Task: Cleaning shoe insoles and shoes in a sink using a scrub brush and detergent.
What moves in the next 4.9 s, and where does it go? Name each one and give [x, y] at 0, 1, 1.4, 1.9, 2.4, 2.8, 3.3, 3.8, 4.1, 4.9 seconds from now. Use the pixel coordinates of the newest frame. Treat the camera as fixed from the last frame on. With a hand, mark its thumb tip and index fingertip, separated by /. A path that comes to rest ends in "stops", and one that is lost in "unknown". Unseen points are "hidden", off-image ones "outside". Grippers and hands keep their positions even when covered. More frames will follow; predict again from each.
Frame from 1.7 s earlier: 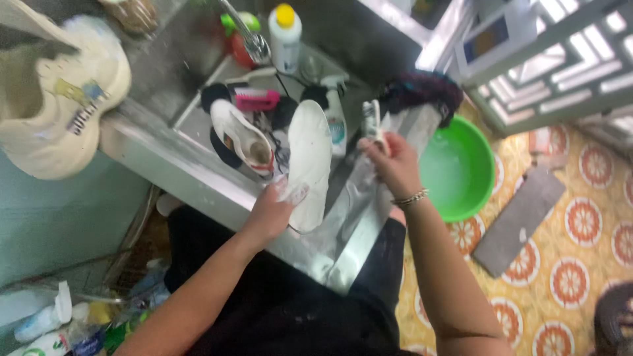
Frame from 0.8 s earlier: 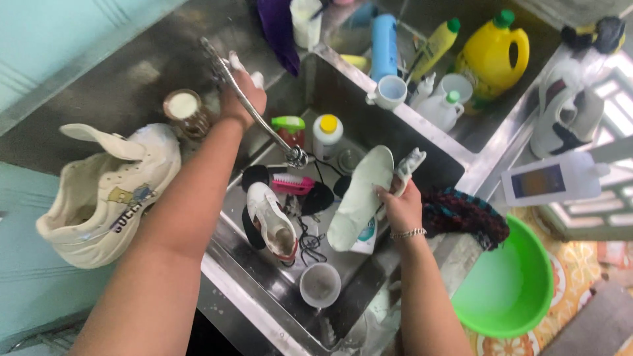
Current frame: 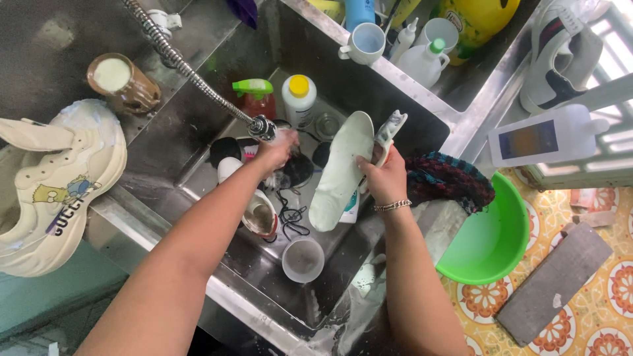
clean white insole: [342, 170] [319, 184] [310, 186] [306, 169] [318, 145] [330, 134] [357, 120] [355, 125] [336, 135] [309, 169]
white and orange scrub brush: [386, 138] [350, 143] [341, 141] [345, 133] [368, 130] [382, 129] [407, 132] [408, 131] [391, 130] [354, 134]
flexible chrome faucet sprayer: [208, 89] [221, 81] [225, 85] [242, 98] [247, 101] [249, 102] [244, 100] [237, 98] [239, 97] [242, 90]
left hand: [297, 133]/[297, 141] [256, 110]/[291, 105] [257, 109]/[292, 102] [257, 112]/[294, 104] [259, 113]/[292, 106] [258, 112]/[294, 106] [257, 113]/[288, 107] [274, 117]/[287, 106] [291, 124]/[289, 105] [298, 123]/[292, 105]
right hand: [358, 160]/[365, 145] [333, 171]/[336, 155] [324, 172]/[322, 154] [320, 158]/[321, 145] [337, 140]/[340, 130] [350, 134]/[355, 128] [377, 125]/[388, 125] [380, 126]/[393, 136] [357, 134]/[367, 129] [319, 156]/[336, 154]

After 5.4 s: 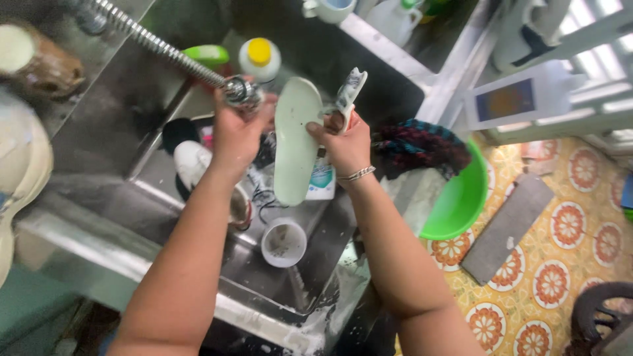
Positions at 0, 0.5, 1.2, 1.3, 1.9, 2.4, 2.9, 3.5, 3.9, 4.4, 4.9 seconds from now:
clean white insole: [296, 140] [431, 56] [426, 77] [424, 79] [430, 58] stops
white and orange scrub brush: [347, 99] [493, 16] [455, 35] [455, 26] [278, 131] [270, 149] [324, 119] [379, 110] [366, 113] [349, 111] [321, 126]
white sneaker with red and green stripe: [198, 170] [198, 170] [198, 170] [198, 170] [198, 170] [245, 185] [292, 122] [316, 107] [314, 103] [313, 106] [323, 181]
flexible chrome faucet sprayer: [173, 54] [169, 34] [164, 24] [165, 24] [171, 57] [164, 49] stops
left hand: [273, 105]/[251, 80] [274, 112]/[264, 89] [286, 111]/[271, 85] [280, 107]/[267, 84] [262, 92]/[265, 88] [258, 121]/[254, 74] [285, 153]/[257, 99] [293, 107]/[288, 93] [328, 155]/[332, 155] [326, 151]/[326, 155] [320, 137]/[309, 153]
right hand: [310, 128]/[329, 122] [461, 41]/[474, 33] [445, 58]/[463, 50] [454, 38]/[459, 44] [255, 151]/[265, 151] [277, 172]/[277, 160] [315, 141]/[318, 131] [350, 123]/[353, 117] [353, 132]/[354, 119] [340, 137]/[336, 120] [321, 154]/[321, 138]

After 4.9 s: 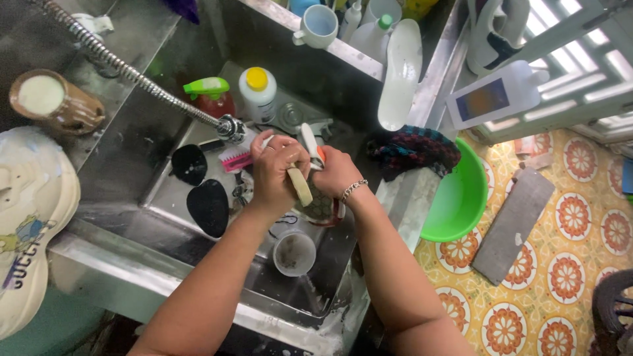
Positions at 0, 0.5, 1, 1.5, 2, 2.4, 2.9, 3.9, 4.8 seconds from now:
stained beige insole: [300, 186] [307, 138] [315, 135] [321, 143] [278, 208] [219, 267] [209, 269] [291, 273] [349, 269]
white and orange scrub brush: [312, 146] [335, 130] [342, 132] [348, 141] [307, 185] [308, 206] [76, 118] [346, 227] [364, 273]
white sneaker with red and green stripe: [318, 198] [262, 188] stops
soapy tap handle: [94, 23] [94, 23] [94, 23] [100, 64] [77, 69] [55, 74] [55, 74] hidden hidden
left hand: [309, 158]/[301, 174] [334, 192]/[330, 194] [145, 85]/[139, 66] [151, 108]/[115, 58] [289, 274]/[251, 233] [235, 307]/[200, 270] [254, 312]/[214, 269] [297, 329]/[267, 269] [348, 322]/[322, 269]
right hand: [314, 172]/[314, 158] [317, 152]/[313, 148] [326, 136]/[311, 133] [335, 142]/[317, 137] [295, 193]/[278, 193] [310, 228]/[315, 204] [95, 128]/[85, 107] [368, 241]/[350, 225] [361, 281]/[368, 273]

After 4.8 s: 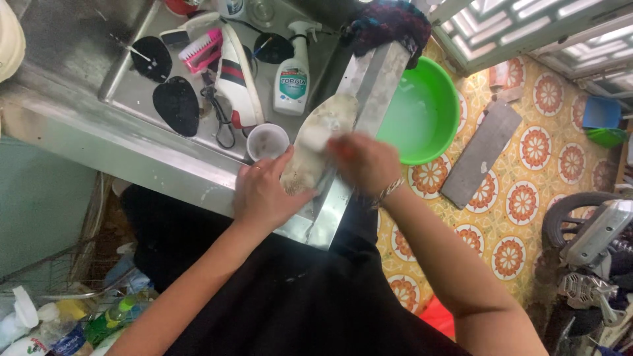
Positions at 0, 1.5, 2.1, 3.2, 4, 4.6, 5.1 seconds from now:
white and orange scrub brush: [331, 144] [315, 153] [309, 152] [335, 106] [341, 107] [343, 94] [329, 112]
left hand: [315, 194]/[289, 145] [311, 190]/[285, 146] [311, 190]/[282, 154] stops
right hand: [328, 152]/[336, 146] [316, 161]/[323, 154] [308, 160]/[317, 153] [335, 115]/[338, 103] [333, 120]/[342, 106] [343, 103]/[347, 95] [327, 121]/[329, 108]

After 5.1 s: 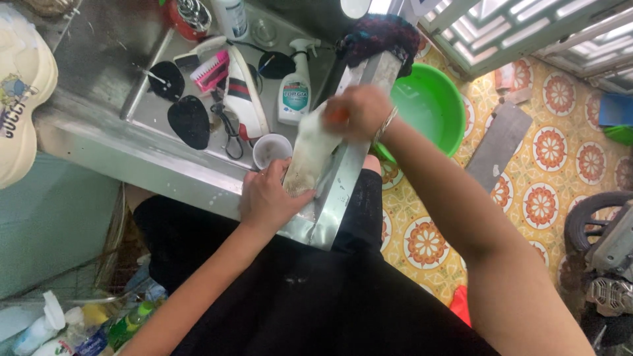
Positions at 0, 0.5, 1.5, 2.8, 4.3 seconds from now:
stained beige insole: [313, 148] [310, 152] [315, 144] [309, 141] [320, 138]
white and orange scrub brush: [328, 119] [308, 138] [336, 132] [310, 164] [315, 177]
right hand: [326, 127]/[328, 115] [309, 144]/[315, 136] [333, 138]/[341, 133] [314, 169]/[313, 166] [315, 184]/[315, 183]

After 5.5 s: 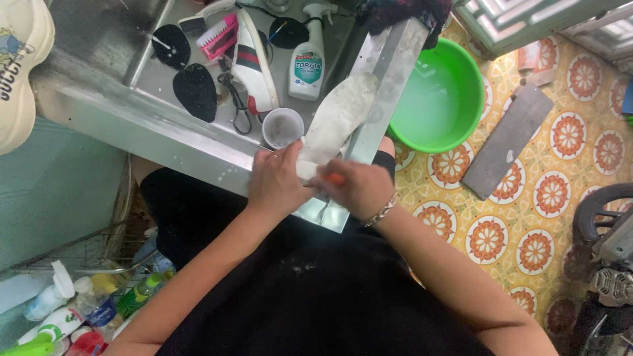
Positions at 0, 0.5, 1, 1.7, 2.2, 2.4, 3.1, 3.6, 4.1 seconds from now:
white and orange scrub brush: [321, 175] [322, 175] [339, 142] [324, 165] [349, 137] [343, 147] [354, 134] [332, 163] [343, 151]
right hand: [314, 184]/[325, 174] [314, 182]/[327, 173] [341, 147]/[337, 138] [322, 182]/[324, 172] [346, 151]/[350, 140] [338, 161]/[339, 154] [352, 147]/[356, 135] [332, 173]/[335, 165] [336, 159]/[344, 152]

